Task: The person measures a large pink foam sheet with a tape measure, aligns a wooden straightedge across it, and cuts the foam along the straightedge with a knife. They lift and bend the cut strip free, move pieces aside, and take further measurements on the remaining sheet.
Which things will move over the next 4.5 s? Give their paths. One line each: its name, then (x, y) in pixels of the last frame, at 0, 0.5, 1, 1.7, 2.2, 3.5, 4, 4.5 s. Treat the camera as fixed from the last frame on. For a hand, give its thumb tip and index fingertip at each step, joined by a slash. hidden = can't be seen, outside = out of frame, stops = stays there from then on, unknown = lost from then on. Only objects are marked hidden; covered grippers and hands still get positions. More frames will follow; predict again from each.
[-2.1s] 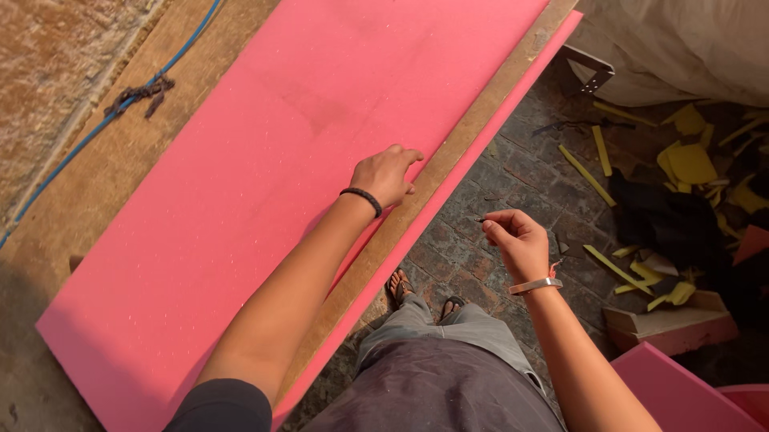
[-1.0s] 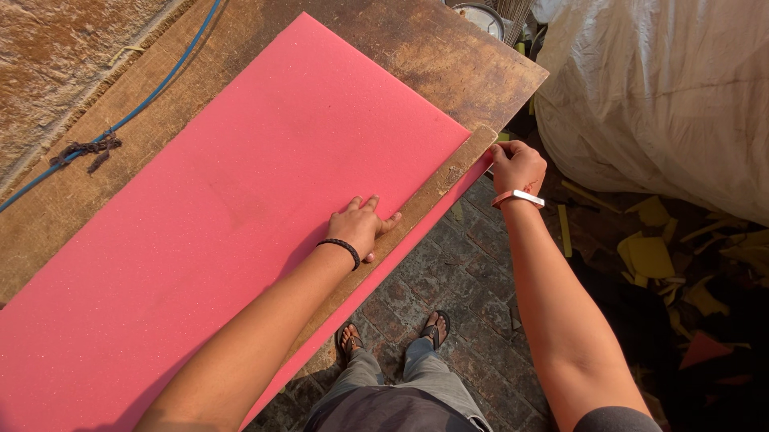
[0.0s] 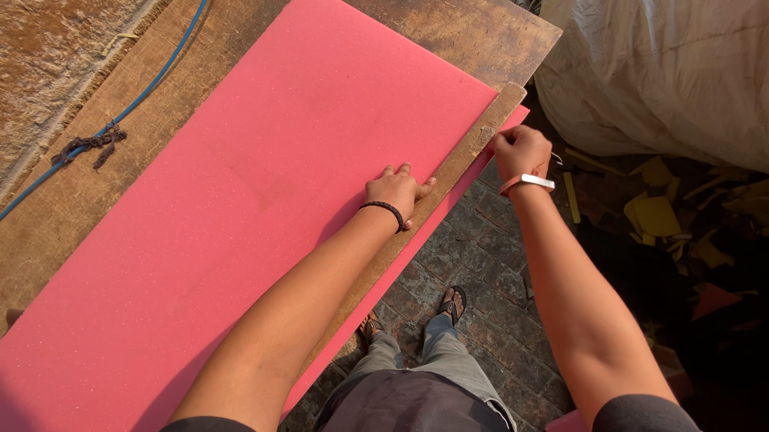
long wooden straightedge: (399, 238) (393, 247) (384, 261) (385, 272) (370, 265) (367, 275) (354, 291) (348, 303)
small black marking pen: (493, 138) (469, 173) (406, 251) (382, 292) (426, 222) (303, 375) (356, 310) (276, 411)
left hand: (417, 199)/(434, 184) (403, 232)/(419, 206) (398, 247)/(395, 246) (407, 245)/(409, 233) (317, 343)/(344, 295) (340, 307)/(344, 290) (289, 370)/(310, 342) (304, 359)/(299, 341)
right hand: (497, 137)/(497, 137) (470, 177)/(473, 178) (410, 251)/(413, 248) (384, 291)/(389, 285) (425, 226)/(427, 224) (304, 381)/(309, 374) (355, 315)/(358, 311) (278, 416)/(286, 407)

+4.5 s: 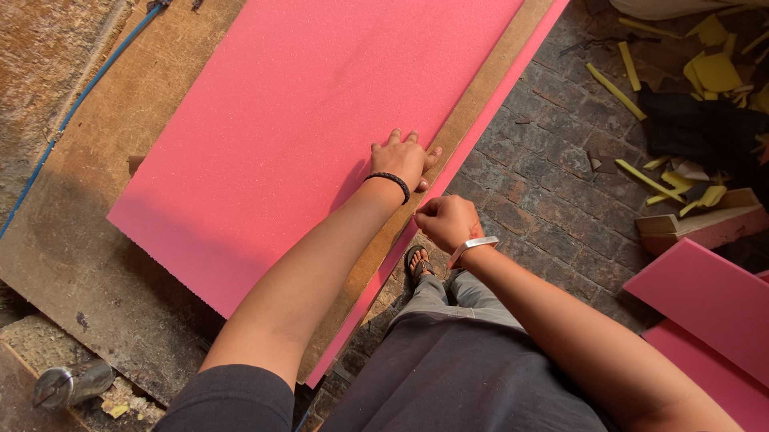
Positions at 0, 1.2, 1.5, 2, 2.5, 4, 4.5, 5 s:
long wooden straightedge: (483, 86) (444, 111) (431, 134) (444, 141) (457, 121) (403, 216) (418, 192) (464, 100)
small black marking pen: (417, 212) (435, 247) (419, 264) (418, 228) (441, 178) (358, 314) (344, 335) (427, 194)
left hand: (439, 158)/(422, 156) (327, 281)/(353, 221) (324, 286)/(358, 219) (337, 291)/(373, 229) (342, 296)/(379, 231) stops
right hand: (422, 213)/(425, 210) (443, 245)/(439, 241) (427, 263)/(427, 263) (425, 231)/(425, 227) (439, 181)/(445, 181) (357, 322)/(363, 321) (344, 344)/(349, 338) (428, 197)/(433, 195)

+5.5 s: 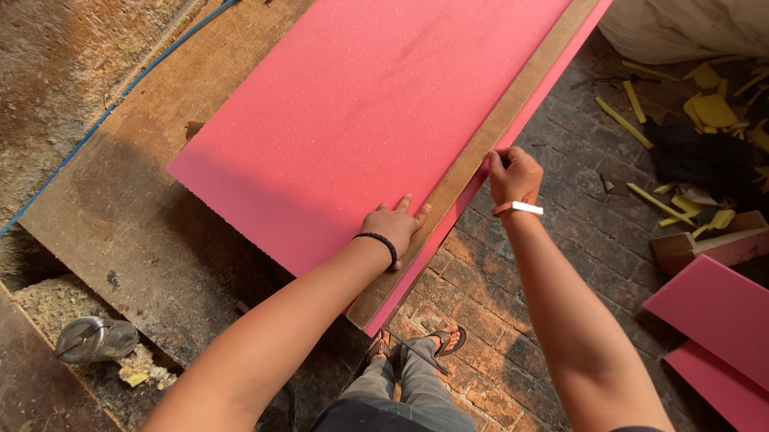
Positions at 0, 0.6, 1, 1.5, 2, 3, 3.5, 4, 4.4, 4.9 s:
long wooden straightedge: (535, 70) (513, 112) (500, 106) (497, 58) (477, 56) (466, 90) (426, 106) (397, 110) stops
small black marking pen: (491, 154) (419, 316) (476, 318) (512, 285) (577, 250) (582, 85) (523, 58) (431, 167) (401, 201) (375, 198)
left hand: (390, 266)/(428, 205) (404, 256)/(431, 203) (400, 251)/(397, 198) (359, 231)/(355, 197) (373, 204)/(344, 180) (488, 91)/(461, 74) (423, 149)/(386, 139) (402, 289)/(378, 302) (333, 316)/(310, 321) (295, 310)/(280, 310)
right hand: (491, 152)/(497, 155) (422, 323)/(425, 318) (486, 321)/(485, 320) (526, 287)/(521, 286) (594, 248)/(585, 249) (593, 77)/(587, 85) (524, 46)/(524, 55) (436, 159)/(430, 165) (400, 194)/(403, 201) (408, 192)/(408, 200)

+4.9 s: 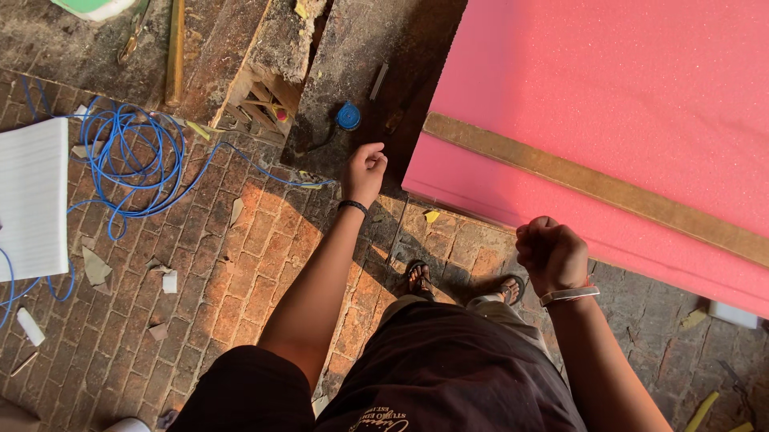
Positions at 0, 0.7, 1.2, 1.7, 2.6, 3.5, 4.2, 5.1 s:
small black marking pen: (524, 197) (515, 161) hidden hidden (428, 137) (434, 124) (446, 126) (543, 180)
blue and white tape measure: (348, 116) (352, 120) (407, 177) (385, 206) (390, 192) (391, 191) (384, 188) (446, 217)
left hand: (386, 156)/(382, 142) (362, 124)/(349, 110) (424, 172)/(411, 158) (396, 204)/(392, 209) (387, 193)/(394, 195) (388, 193)/(394, 194) (382, 185)/(386, 187) (458, 189)/(464, 192)
right hand: (543, 231)/(534, 233) (514, 172)/(514, 166) (426, 182)/(422, 186) (431, 139)/(438, 137) (425, 146)/(416, 135) (432, 130)/(425, 130) (435, 135)/(427, 136) (543, 184)/(538, 178)

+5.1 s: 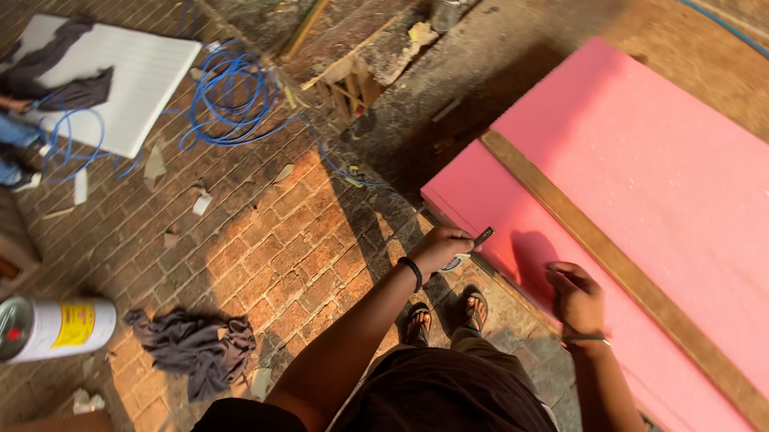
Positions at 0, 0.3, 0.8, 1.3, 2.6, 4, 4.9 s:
long wooden straightedge: (643, 288) (643, 288) (711, 323) (689, 280) stops
small black marking pen: (555, 272) hidden hidden hidden outside outside outside
blue and white tape measure: (452, 259) (516, 301) (622, 405) outside outside outside outside
left hand: (474, 242)/(479, 248) (541, 288)/(544, 293) (650, 384)/(653, 387) outside outside outside outside
right hand: (553, 276)/(551, 268) (724, 419)/(755, 412) outside outside outside outside outside

